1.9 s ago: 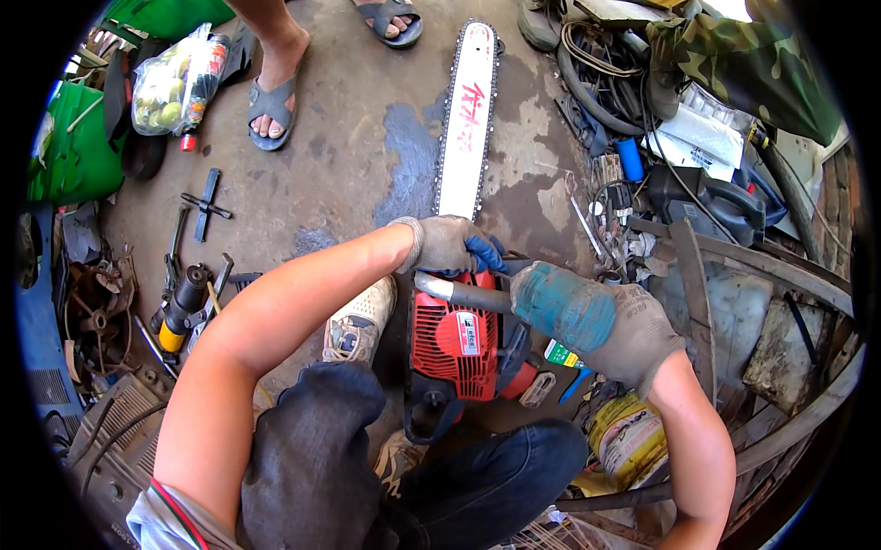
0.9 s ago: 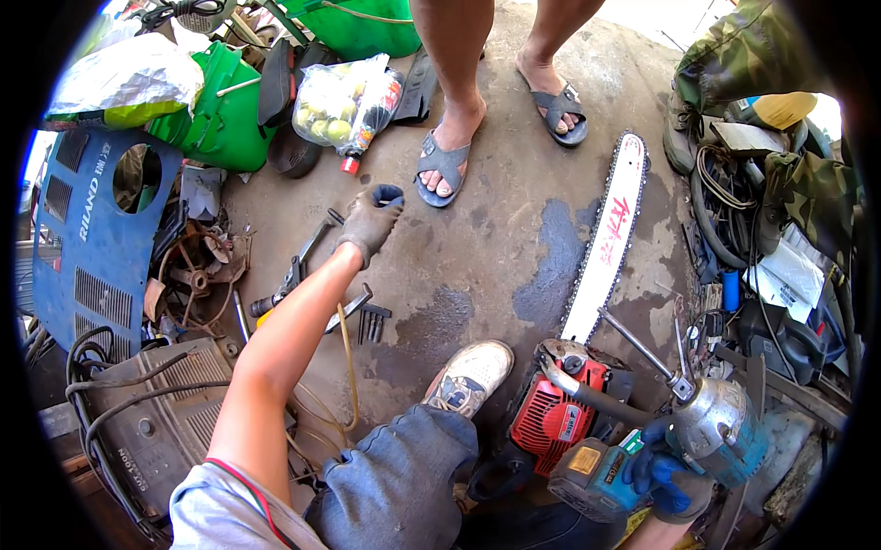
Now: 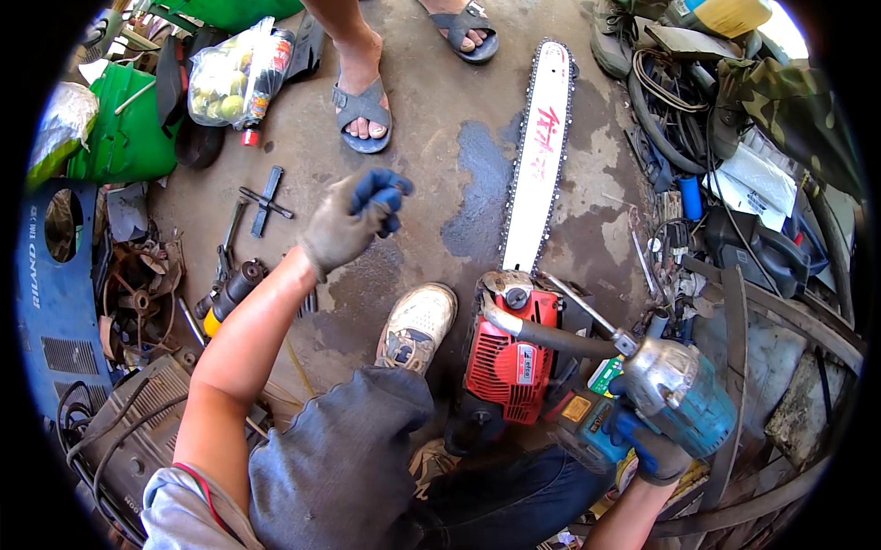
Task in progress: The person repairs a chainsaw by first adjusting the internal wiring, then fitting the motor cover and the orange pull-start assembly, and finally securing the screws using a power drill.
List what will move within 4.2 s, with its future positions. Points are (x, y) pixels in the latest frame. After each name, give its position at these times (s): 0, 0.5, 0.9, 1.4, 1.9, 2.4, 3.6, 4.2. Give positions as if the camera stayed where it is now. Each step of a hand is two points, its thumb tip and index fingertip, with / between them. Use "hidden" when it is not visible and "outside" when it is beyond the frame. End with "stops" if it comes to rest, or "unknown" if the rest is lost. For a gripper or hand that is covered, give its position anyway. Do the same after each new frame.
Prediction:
teal cordless power drill: (674, 399) (645, 423) (625, 436) (594, 424) (581, 366) (563, 355) (563, 368) (540, 451)
left hand: (398, 192)/(406, 192) (478, 329)/(489, 301) (477, 340)/(491, 315) (489, 337)/(497, 280) (494, 333)/(515, 282) (482, 345)/(509, 280) (500, 324)/(516, 291) (477, 399)/(519, 368)
right hand: (617, 417)/(643, 374) (603, 460)/(635, 407) (580, 457)/(600, 421) (578, 448)/(572, 420) (570, 397)/(574, 367) (561, 384)/(566, 355) (580, 395)/(592, 358) (539, 469)/(555, 427)

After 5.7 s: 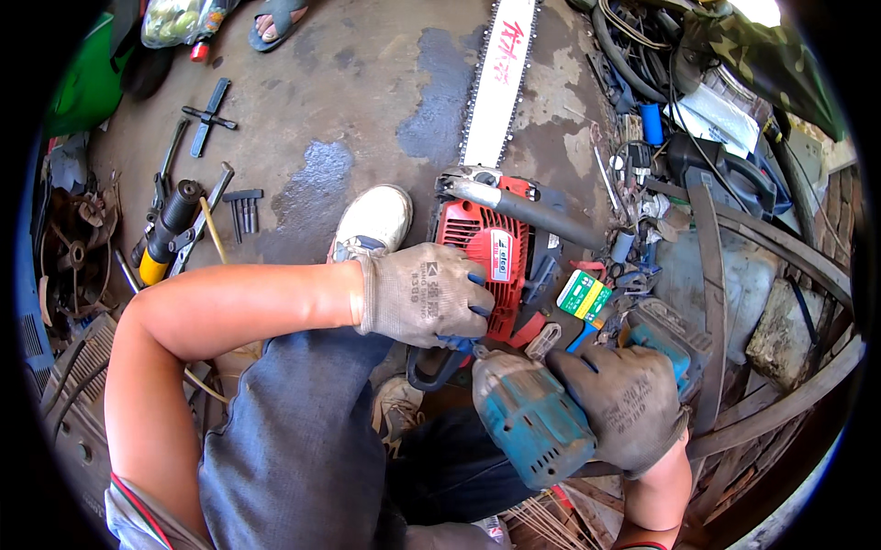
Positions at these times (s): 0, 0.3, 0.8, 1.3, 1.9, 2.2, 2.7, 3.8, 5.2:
red and grey chainsaw: (489, 254) (494, 244) (503, 254) (491, 246) (492, 244) (483, 236) (509, 254) (500, 254) (466, 246)
teal cordless power drill: (534, 419) (532, 432) (519, 409) (520, 381) (533, 371) (541, 371) (663, 245) (610, 254) (573, 215)
left hand: (445, 343)/(471, 327) (490, 359)/(544, 278) (486, 338)/(542, 278) (482, 329)/(510, 316) (486, 329)/(506, 319) (489, 331)/(506, 320) (558, 186)/(573, 180) (520, 212)/(552, 218) (493, 196)/(493, 184)
right hand: (575, 409)/(562, 358) (568, 434)/(570, 394) (549, 415)/(558, 384) (555, 387)/(561, 375) (540, 391)/(567, 363) (551, 384)/(568, 349) (645, 283)/(653, 231) (621, 282)/(624, 257) (606, 253)/(597, 236)

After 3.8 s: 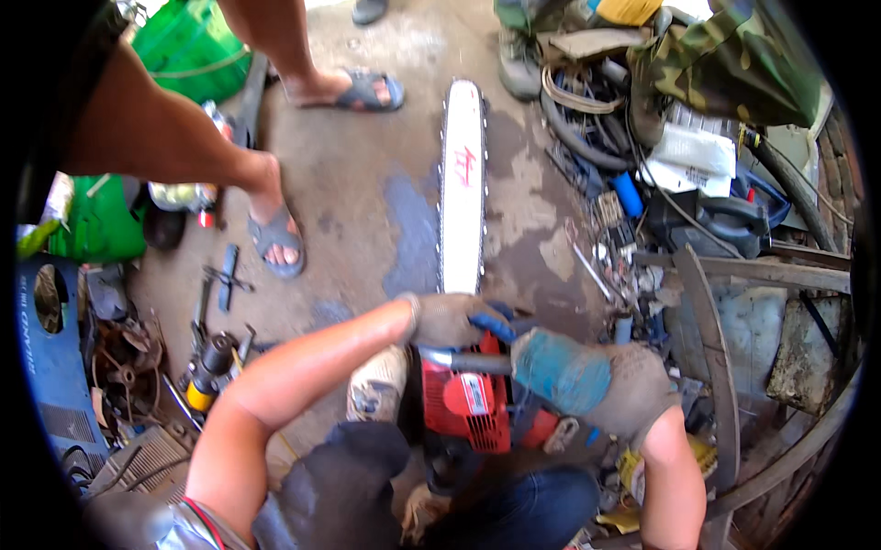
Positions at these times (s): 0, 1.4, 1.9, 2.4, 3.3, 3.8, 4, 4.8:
red and grey chainsaw: (468, 385) (448, 374) (452, 370) (510, 419) (469, 395) (490, 375) (482, 373) (451, 368)
teal cordless power drill: (562, 371) (512, 352) (513, 337) (643, 429) hidden hidden hidden hidden
left hand: (478, 346)/(513, 342) (461, 328)/(462, 314) (449, 315)/(457, 302) (571, 387)/(599, 346) (519, 362)/(511, 332) (468, 368)/(465, 336) (464, 367)/(454, 336) (422, 359)/(411, 337)
right hand: (572, 397)/(580, 367) (550, 377)/(548, 356) (563, 358)/(554, 338) (611, 438)/(631, 410) (546, 483)/(540, 477) (540, 414)/(532, 410) (538, 398)/(530, 395) (538, 385)/(528, 384)

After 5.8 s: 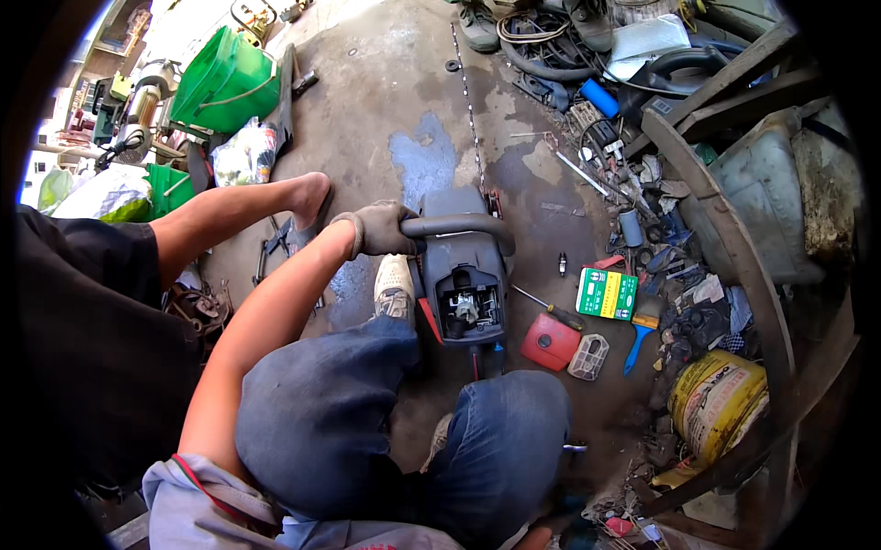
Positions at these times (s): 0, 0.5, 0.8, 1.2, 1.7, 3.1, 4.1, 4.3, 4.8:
red and grey chainsaw: (461, 261) (447, 266) (458, 263) (480, 265) (475, 262) (454, 262) (451, 251) (457, 254) (452, 259)
left hand: (415, 250)/(414, 233) (392, 243)/(393, 216) (406, 239)/(411, 216) (379, 255)/(364, 245) (434, 288)/(425, 276) (386, 278)/(385, 266) (442, 220)/(449, 220) stops
right hand: (573, 416)/(566, 418) (565, 396)/(566, 396) (513, 303)/(526, 269) (517, 302)/(538, 303) (517, 294)/(543, 298) (535, 308)/(553, 295) (460, 331)/(526, 268) (464, 331)/(527, 271) (459, 330)/(510, 258)

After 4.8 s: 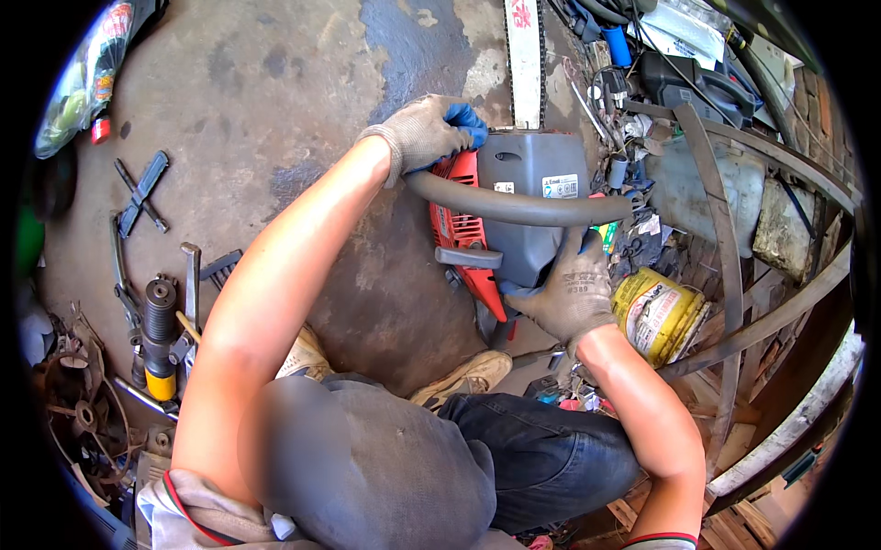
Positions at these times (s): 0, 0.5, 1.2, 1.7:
red and grey chainsaw: (516, 213) (522, 218) (545, 213) (548, 217)
left hand: (477, 143)/(471, 139) (535, 175)/(534, 111) (510, 271)/(559, 229) (478, 310)/(548, 209)
right hand: (513, 295)/(577, 215) (587, 283)/(601, 240) (530, 283)/(544, 253) (536, 286)/(530, 265)

